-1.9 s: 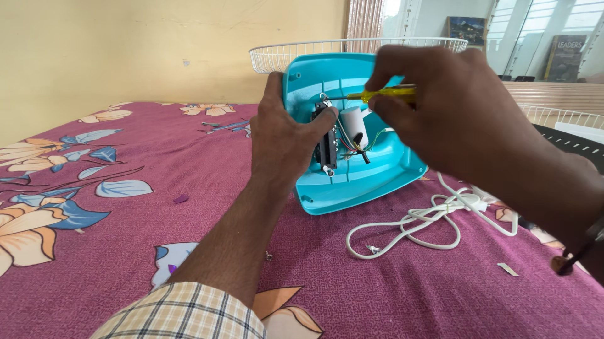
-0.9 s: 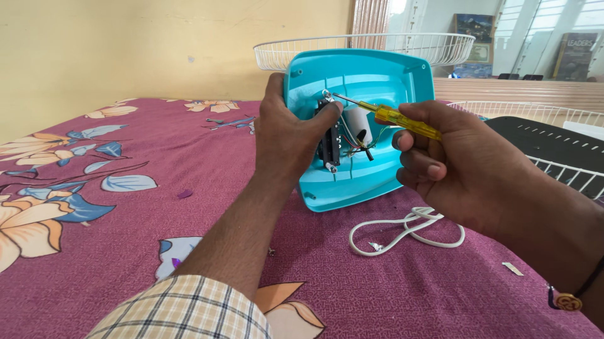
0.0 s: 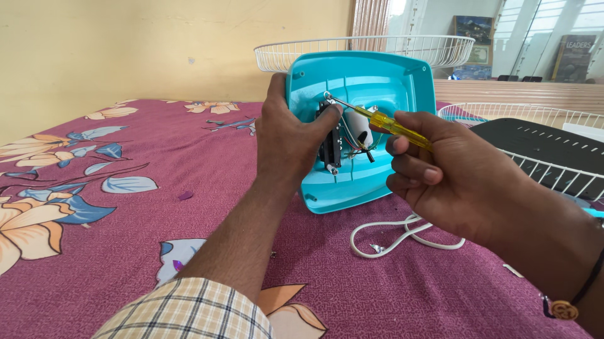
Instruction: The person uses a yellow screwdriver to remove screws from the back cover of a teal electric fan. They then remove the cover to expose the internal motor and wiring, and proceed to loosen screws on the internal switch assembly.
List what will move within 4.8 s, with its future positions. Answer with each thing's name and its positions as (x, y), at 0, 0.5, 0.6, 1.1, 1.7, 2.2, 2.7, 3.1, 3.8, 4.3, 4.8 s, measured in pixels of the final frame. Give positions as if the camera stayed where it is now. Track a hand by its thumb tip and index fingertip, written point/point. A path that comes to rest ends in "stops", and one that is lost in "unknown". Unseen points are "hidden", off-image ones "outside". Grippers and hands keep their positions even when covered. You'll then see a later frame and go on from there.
yellow screwdriver: (385, 123) (373, 105) (383, 101) (411, 69) (398, 123) (384, 124) (376, 121) (379, 100) (392, 113) (387, 111) (378, 110)
left hand: (340, 106)/(311, 88) (340, 105)/(310, 85) (340, 105)/(310, 87) (338, 108)/(306, 89) (308, 91)/(307, 93) (307, 97)/(306, 96) (311, 95)/(307, 89) stops
right hand: (402, 114)/(401, 128) (384, 105)/(376, 115) (387, 107)/(377, 101) (414, 86)/(409, 50) (412, 111)/(405, 125) (401, 115)/(389, 128) (391, 117)/(391, 126) (374, 99)/(379, 93) (409, 98)/(397, 112) (403, 101)/(394, 112) (393, 95)/(377, 107)

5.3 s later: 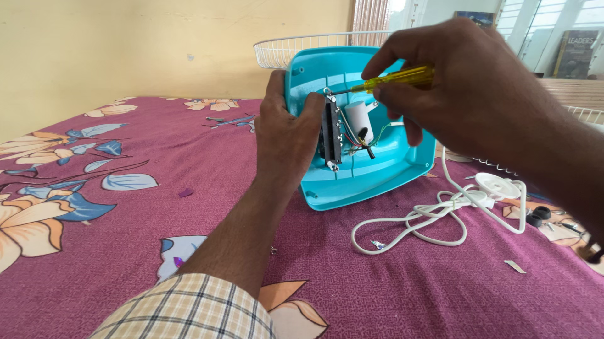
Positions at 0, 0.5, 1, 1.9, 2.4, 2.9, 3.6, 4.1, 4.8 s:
yellow screwdriver: (387, 81) (425, 42) (399, 108) (392, 95) (406, 84) (395, 119) (383, 108) (391, 99) (388, 119)
right hand: (382, 94)/(376, 82) (432, 52)/(424, 32) (413, 94)/(404, 112) (395, 101)/(395, 93) (418, 97)/(411, 87) (412, 107)/(410, 124) (400, 102)/(390, 121) (391, 111)/(379, 92) (403, 112)/(400, 126)

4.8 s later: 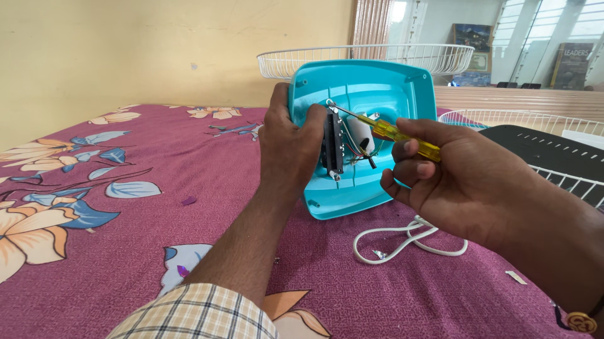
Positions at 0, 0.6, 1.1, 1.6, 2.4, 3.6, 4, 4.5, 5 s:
yellow screwdriver: (390, 131) (383, 120) (385, 116) (405, 116) (392, 124) (410, 85) (401, 117) (396, 124) (386, 122)
right hand: (404, 124)/(401, 137) (391, 117)/(384, 125) (396, 126)/(381, 115) (416, 104)/(396, 114) (406, 117)/(398, 128) (402, 103)/(379, 77) (423, 105)/(408, 120) (417, 113)/(399, 130) (399, 120)/(386, 120)

